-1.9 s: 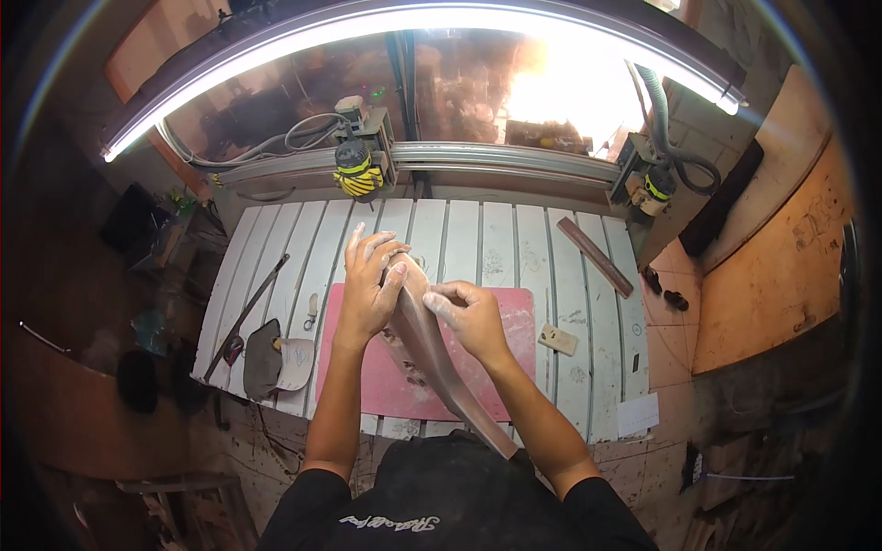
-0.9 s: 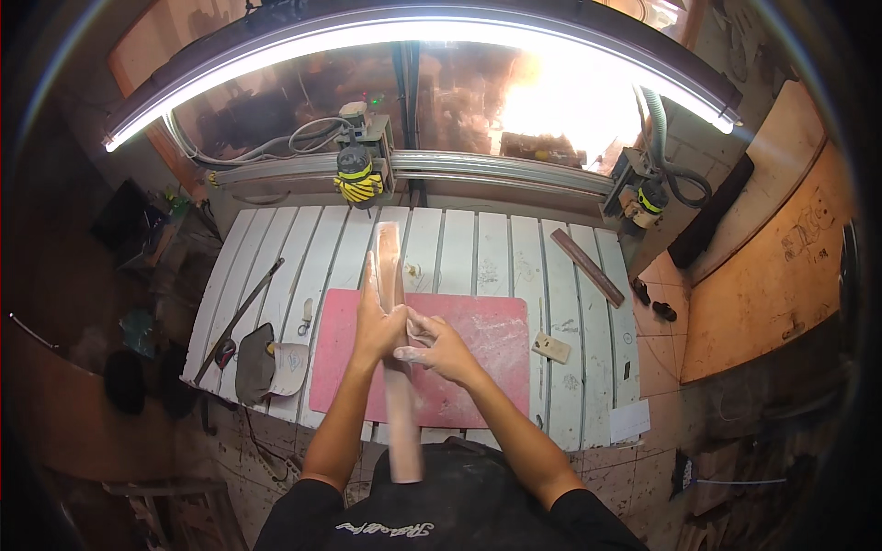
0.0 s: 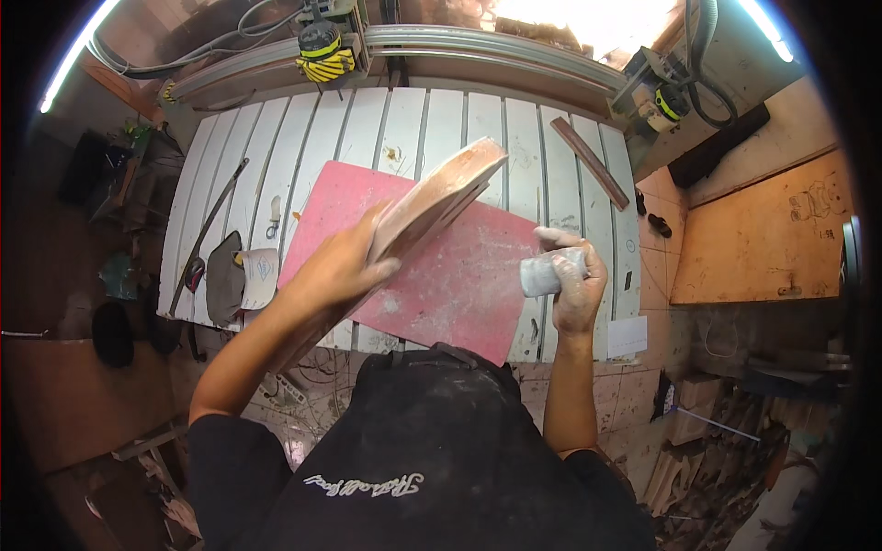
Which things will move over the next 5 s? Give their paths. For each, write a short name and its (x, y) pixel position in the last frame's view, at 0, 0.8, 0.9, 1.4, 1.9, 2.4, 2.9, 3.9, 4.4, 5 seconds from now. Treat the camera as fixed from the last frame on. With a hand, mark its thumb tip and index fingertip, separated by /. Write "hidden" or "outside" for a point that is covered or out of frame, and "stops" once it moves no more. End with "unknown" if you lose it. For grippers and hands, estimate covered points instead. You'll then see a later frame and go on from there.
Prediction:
curved carved wooden piece: (386, 241) (390, 251) (391, 244) (396, 241) (424, 261) (446, 270) (450, 270) (448, 277) (441, 278) (438, 272)
folded grey sandpaper: (549, 273) (533, 256) (527, 267) (510, 277) (544, 262) (513, 269) (517, 272) (526, 267) (524, 259) (534, 250)
left hand: (389, 267)/(387, 200) (277, 323)/(251, 272) (263, 298)/(226, 251) (257, 259)/(223, 200) (313, 323)/(292, 279) (346, 374)/(311, 330) (355, 382)/(315, 341) (373, 406)/(333, 366) (362, 393)/(320, 357) (349, 381)/(312, 339)
right hand: (553, 253)/(554, 251) (544, 200)/(529, 215) (544, 213)/(526, 226) (525, 228)/(508, 246) (538, 263)/(550, 242) (520, 271)/(520, 248) (520, 278)/(519, 254) (525, 277)/(523, 249) (526, 272)/(519, 245) (532, 257)/(528, 230)

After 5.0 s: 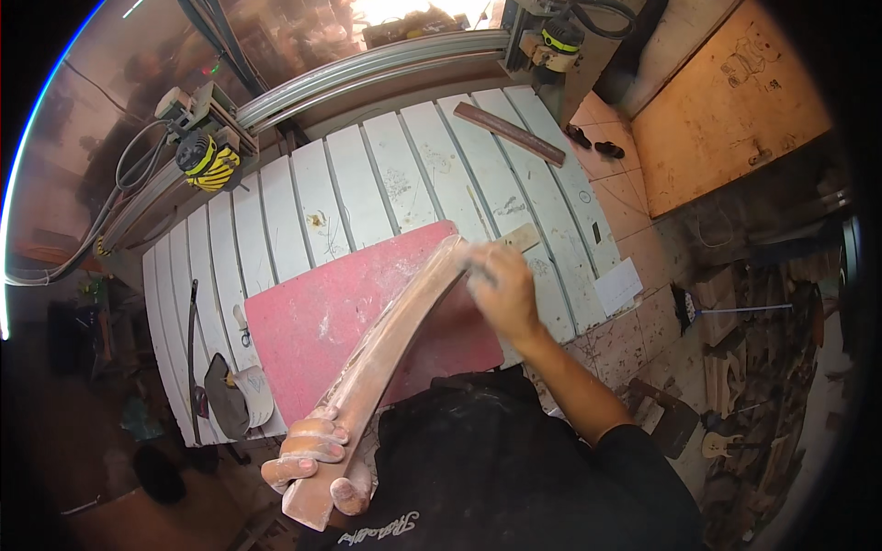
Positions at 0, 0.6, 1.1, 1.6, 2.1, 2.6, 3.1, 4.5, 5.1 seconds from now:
folded grey sandpaper: (478, 269) (481, 260) (482, 262) (484, 268) (479, 274) (473, 281) (471, 291) (475, 277) (452, 288)
left hand: (344, 487)/(302, 463) (349, 492)/(306, 466) (361, 499)/(312, 471) (358, 496)/(311, 468) (363, 493)/(313, 466) (358, 497)/(311, 471) (366, 499)/(317, 471) (360, 501)/(311, 473) (359, 501)/(309, 472)
right hand: (479, 276)/(463, 253) (477, 280)/(458, 258) (476, 280)/(461, 260) (477, 289)/(459, 268) (477, 282)/(464, 259) (478, 288)/(462, 266) (478, 290)/(461, 274) (477, 284)/(460, 264) (475, 288)/(457, 272)

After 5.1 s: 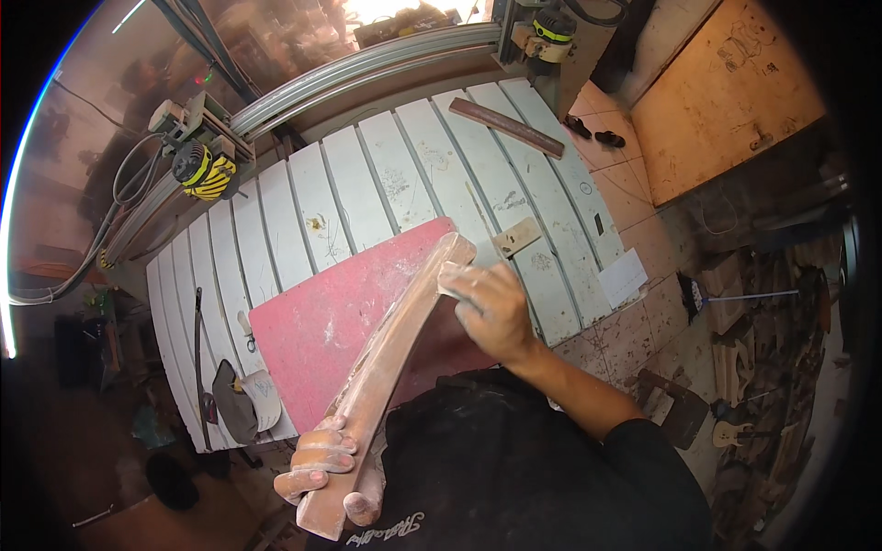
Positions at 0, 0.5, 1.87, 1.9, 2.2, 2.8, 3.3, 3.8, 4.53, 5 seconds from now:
folded grey sandpaper: (453, 287) (445, 291) (482, 258) (480, 265) (496, 248) (466, 293) (486, 261) (488, 262) (490, 260) (478, 270)
left hand: (363, 504)/(313, 477) (365, 502)/(315, 473) (360, 501)/(313, 469) (359, 501)/(313, 469) (352, 496)/(306, 464) (346, 488)/(301, 458) (363, 491)/(316, 461) (365, 492)/(318, 459) (373, 496)/(323, 462) (372, 498)/(324, 462)
right hand: (477, 286)/(457, 271) (469, 285)/(451, 270) (468, 291)/(450, 274) (470, 287)/(452, 270) (497, 259)/(487, 238) (476, 309)/(447, 255) (486, 273)/(470, 252) (480, 278)/(464, 262) (488, 273)/(473, 253) (480, 281)/(466, 258)

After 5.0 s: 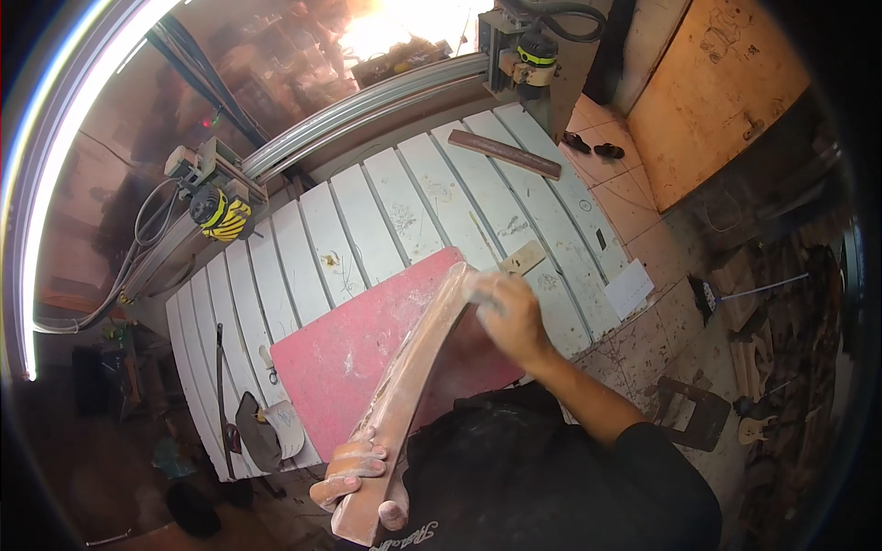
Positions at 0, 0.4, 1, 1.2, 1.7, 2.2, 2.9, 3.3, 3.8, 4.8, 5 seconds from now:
folded grey sandpaper: (482, 296) (467, 314) (460, 317) (449, 326) (477, 293) (508, 274) (480, 290) (498, 279) (480, 293) (465, 301) (459, 304)
left hand: (392, 510)/(346, 479) (391, 513)/(344, 481) (391, 511)/(345, 480) (397, 505)/(351, 482) (393, 488)/(357, 487) (390, 488)/(352, 484) (382, 486)/(346, 478) (370, 483)/(334, 475) (353, 471)/(315, 464) unknown
right hand: (485, 306)/(470, 286) (481, 325)/(462, 308) (478, 310)/(457, 297) (477, 319)/(450, 305) (495, 304)/(462, 297) (515, 281)/(490, 273) (498, 290)/(470, 286) (500, 289)/(473, 282) (494, 304)/(469, 292) (484, 311)/(460, 295) (479, 317)/(454, 302)

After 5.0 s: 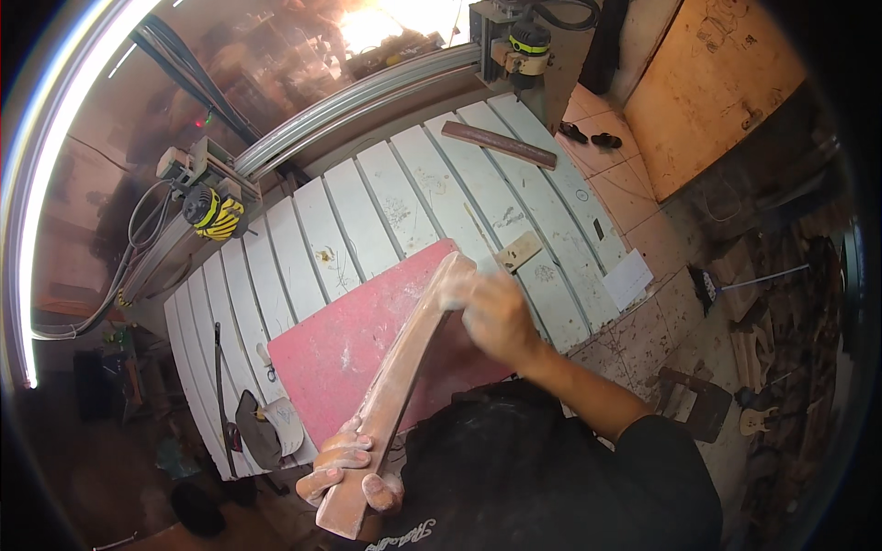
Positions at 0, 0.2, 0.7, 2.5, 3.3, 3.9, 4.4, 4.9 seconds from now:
curved carved wooden piece: hidden hidden hidden hidden (385, 377) (374, 373) (357, 355) (350, 363)
folded grey sandpaper: (453, 298) (444, 317) (451, 302) (465, 279) (488, 277) (479, 284) (478, 245) (415, 277)
right hand: (474, 311)/(448, 295) (473, 317)/(448, 299) (479, 304)/(456, 286) (471, 294)/(448, 288) (494, 300)/(477, 262) (490, 292)/(469, 262) (465, 255)/(476, 225) (426, 300)/(398, 278)

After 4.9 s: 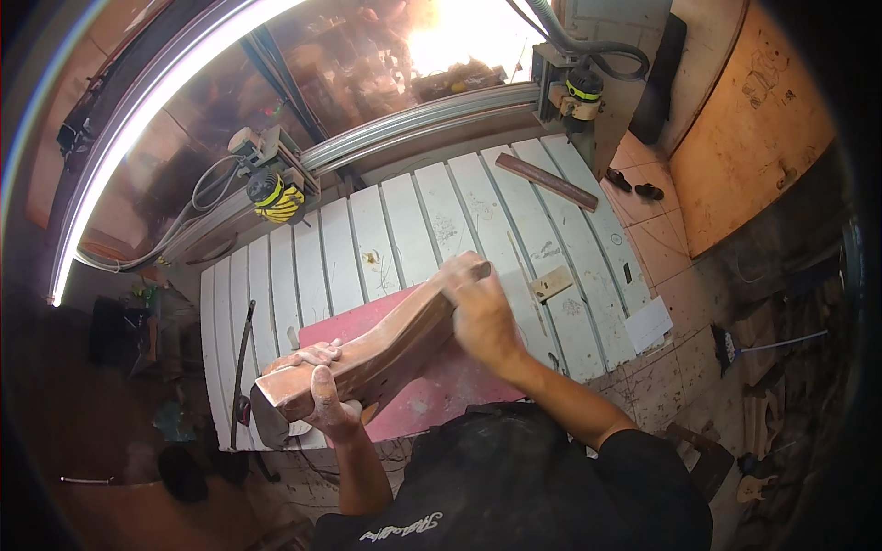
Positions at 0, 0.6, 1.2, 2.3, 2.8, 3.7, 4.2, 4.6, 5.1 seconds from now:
curved carved wooden piece: (386, 347) (407, 350) (430, 339) (437, 357) (434, 356) (429, 358) (431, 354) stops
folded grey sandpaper: (455, 287) (466, 270) (410, 347) (462, 332) (494, 284) (479, 306) (484, 291) (459, 328) (488, 308)
left hand: (321, 372)/(292, 358) (349, 383)/(317, 370) (385, 391)/(341, 380) (410, 412)/(364, 398) (398, 410)/(352, 397) (397, 414)/(352, 398) (401, 415)/(356, 399) (403, 418)/(358, 401) (408, 421)/(364, 402)
right hand: (461, 309)/(440, 284) (466, 305)/(444, 273) (454, 347)/(423, 323) (492, 329)/(466, 308) (495, 314)/(471, 286) (496, 313)/(473, 288) (491, 318)/(468, 292) (493, 329)/(459, 315) (510, 320)/(482, 297)

